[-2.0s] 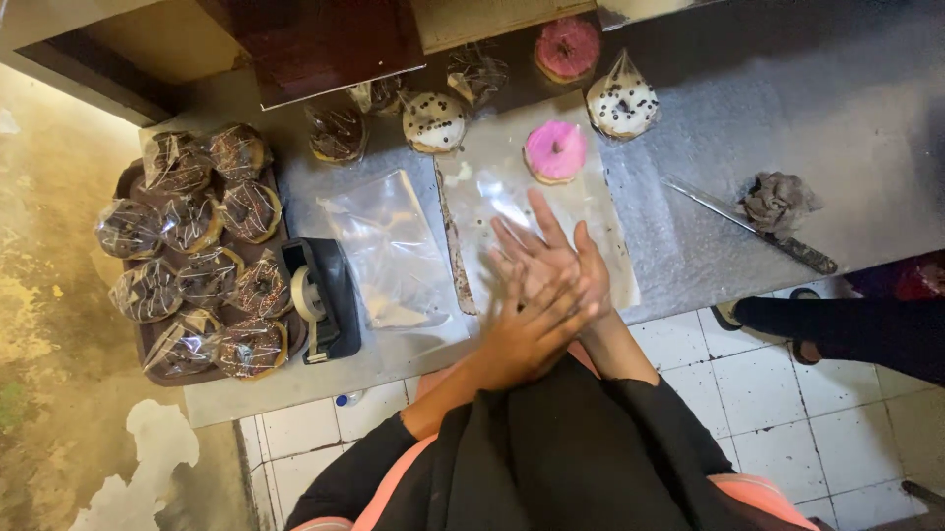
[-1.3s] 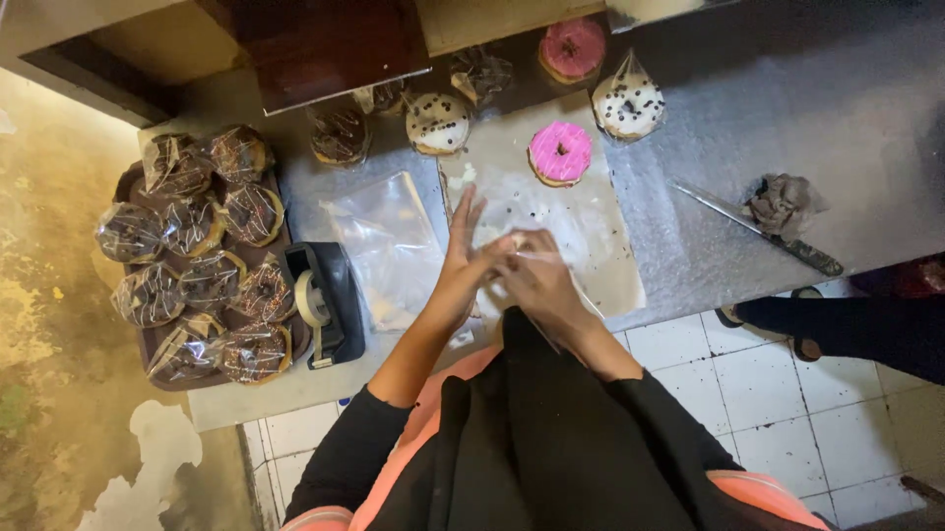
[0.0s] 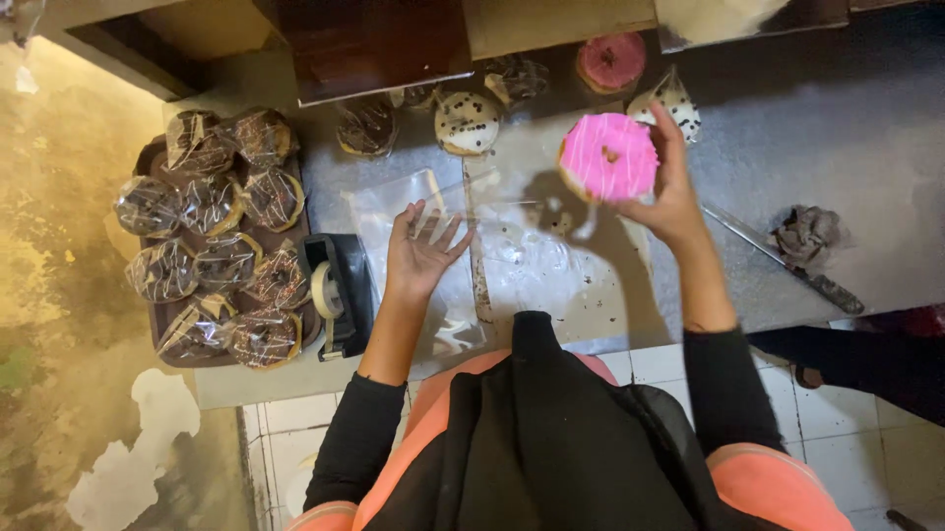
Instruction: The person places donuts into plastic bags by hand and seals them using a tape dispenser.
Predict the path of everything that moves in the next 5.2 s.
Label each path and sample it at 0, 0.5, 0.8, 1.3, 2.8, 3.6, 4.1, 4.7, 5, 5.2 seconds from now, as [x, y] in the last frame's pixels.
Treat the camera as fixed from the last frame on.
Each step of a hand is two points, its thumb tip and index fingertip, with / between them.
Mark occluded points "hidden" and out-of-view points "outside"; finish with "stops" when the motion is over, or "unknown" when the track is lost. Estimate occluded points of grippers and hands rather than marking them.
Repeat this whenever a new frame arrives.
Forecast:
pink frosted donut: [608, 156] [532, 233] [489, 237] [477, 221] [322, 524] outside outside [268, 442] [261, 430] [218, 432]
clear plastic bag: [440, 218] [456, 236] [474, 231] [484, 202] [379, 481] [324, 512] [318, 509] [316, 395] [305, 389] [260, 391]
left hand: [412, 205]/[421, 201] [429, 212]/[442, 207] [452, 218]/[472, 215] [452, 228]/[446, 197] [341, 446]/[383, 413] [322, 482]/[320, 473] [307, 468]/[309, 465] [337, 411]/[343, 383] [332, 408]/[298, 377] [277, 406]/[252, 387]
right hand: [597, 212]/[652, 108] [564, 264]/[521, 185] [514, 261]/[460, 192] [541, 256]/[566, 187] [366, 471]/[387, 402] [315, 502]/[312, 487] [328, 479]/[323, 471] [330, 453]/[328, 448] [328, 416]/[341, 388] [360, 328]/[375, 321]

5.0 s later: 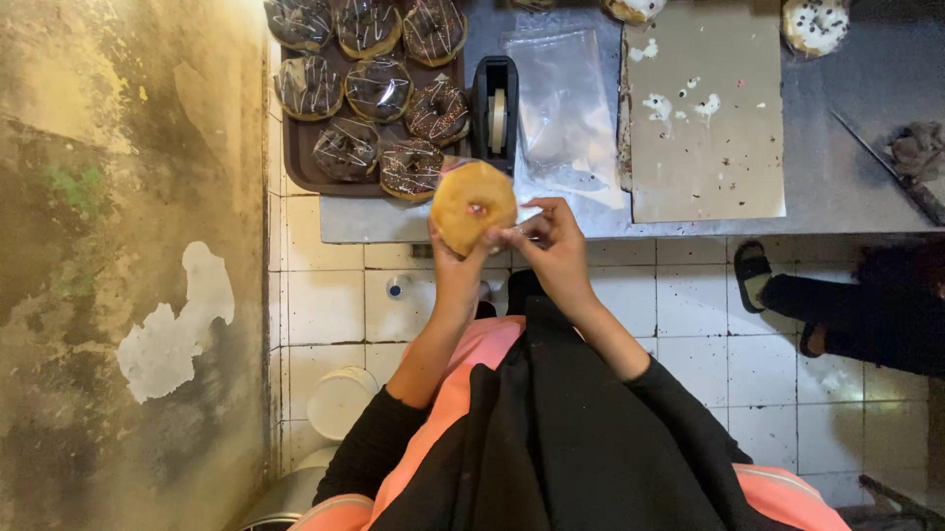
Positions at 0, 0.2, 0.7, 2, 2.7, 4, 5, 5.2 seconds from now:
pink frosted donut: [474, 207] [421, 203] [424, 207] [496, 234] [479, 326] [520, 295] [826, 37] [826, 9]
clear plastic bag: [474, 207] [421, 203] [427, 208] [497, 235] [483, 328] [522, 299] [831, 30] [824, 10]
left hand: [496, 234]/[450, 205] [442, 219]/[403, 203] [436, 229]/[400, 207] [451, 249]/[487, 246] [454, 300]/[465, 271] [531, 253]/[549, 229] [683, 231]/[710, 199] [689, 225]/[716, 202]
right hand: [507, 230]/[525, 205] [520, 169]/[524, 173] [499, 199]/[500, 205] [496, 290]/[493, 227] [491, 154]/[498, 160] [558, 287]/[576, 273] [873, 51]/[847, 54] [847, 114]/[843, 115]

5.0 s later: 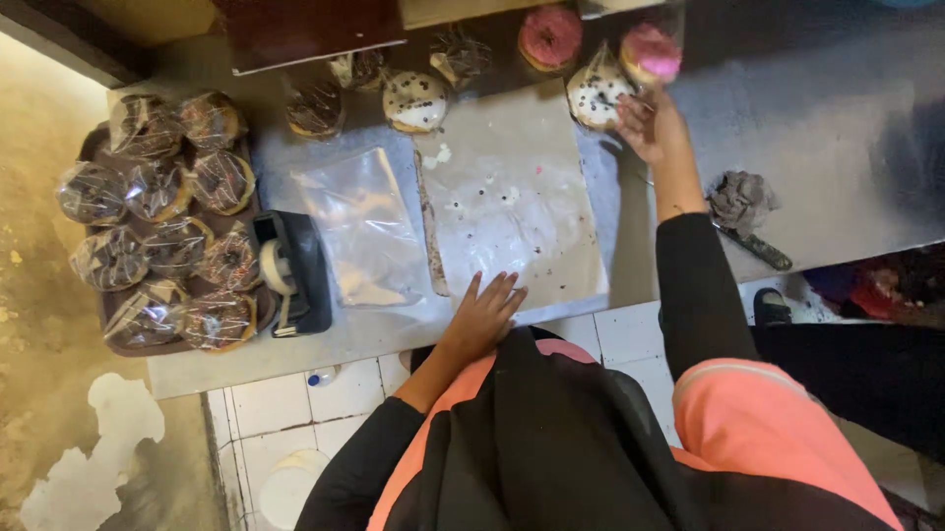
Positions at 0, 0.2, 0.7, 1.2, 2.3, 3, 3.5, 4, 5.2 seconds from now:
pink frosted donut: [651, 53] [669, 27] stops
clear plastic bag: [653, 46] [668, 29] stops
black-handled knife: [743, 240] [743, 240] [697, 211] [697, 173] stops
crumpled grey rag: [743, 201] [743, 201] [723, 193] [731, 165] stops
utensil drawer: hidden hidden hidden hidden hidden [807, 250] [835, 250] [829, 251] hidden
left hand: [507, 319]/[521, 286] [510, 314]/[526, 288] [485, 318]/[494, 310] [507, 325]/[510, 311] [669, 280]/[672, 264] [673, 267]/[692, 252] [672, 265]/[690, 248] [678, 269]/[696, 252] [467, 301]/[459, 283]
right hand: [653, 92]/[639, 94] [657, 151]/[653, 154] [720, 238]/[745, 217] [728, 320]/[721, 307] outside outside/[921, 221] [827, 280]/[865, 268] [814, 266]/[805, 289] [591, 233]/[599, 221]

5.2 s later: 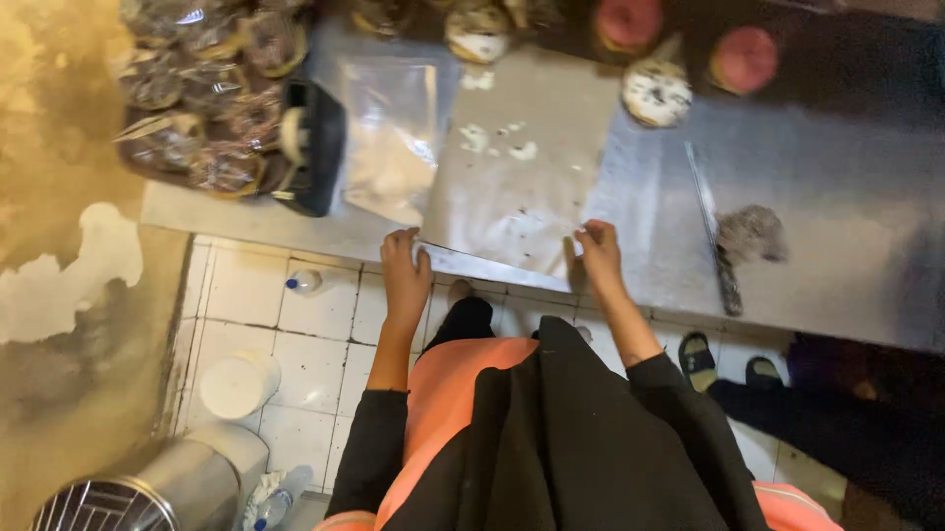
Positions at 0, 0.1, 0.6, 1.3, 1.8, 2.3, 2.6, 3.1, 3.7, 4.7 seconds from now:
brown paper sheet with icing spots: [520, 162] [520, 159] [502, 156] [514, 123] [514, 107] [565, 108] stops
stained square board: hidden hidden [580, 158] [595, 135] [625, 192] [619, 403] [531, 513] [482, 489] [454, 505] hidden
left hand: [427, 251]/[424, 229] [406, 248]/[397, 225] [412, 198]/[410, 201] [415, 165]/[426, 173] [437, 169]/[437, 177] [478, 246]/[487, 261] [483, 374]/[479, 379] [455, 445]/[472, 431] [453, 473]/[460, 448] [490, 296]/[486, 298]
right hand: [578, 232]/[591, 223] [563, 218]/[584, 211] [570, 192]/[574, 197] [609, 146]/[582, 143] [684, 216]/[682, 208] [675, 489]/[677, 481] outside outside [395, 506]/[401, 503] [499, 506]/[501, 506]

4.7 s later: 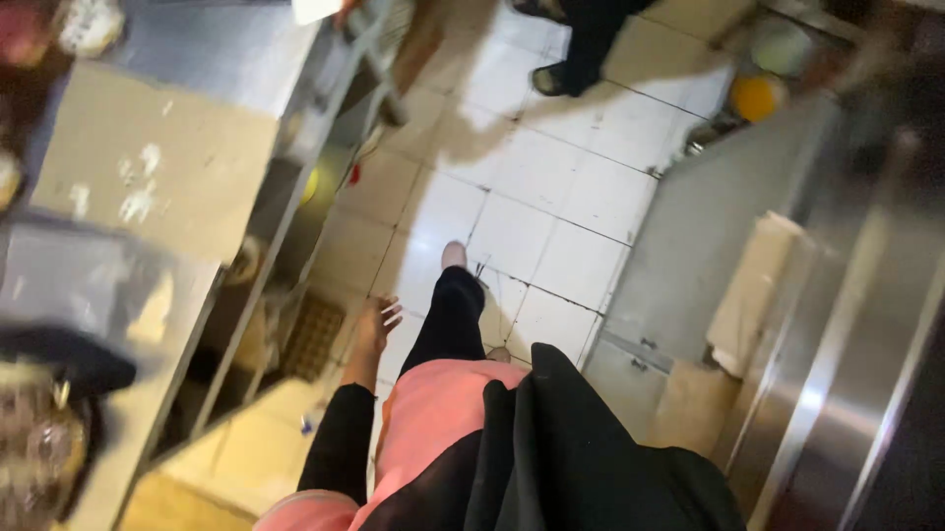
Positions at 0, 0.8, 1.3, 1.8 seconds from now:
brown paper sheet with icing spots: [155, 159] [155, 159] [152, 92] [154, 90]
white plastic scraper: [316, 9] [284, 36] outside [273, 167]
left hand: [384, 292]/[388, 295] [267, 213]/[246, 172] [256, 211]/[240, 185] [298, 192]/[285, 184]
right hand: [602, 376]/[606, 371] [295, 75]/[270, 37] outside [276, 157]/[249, 152]

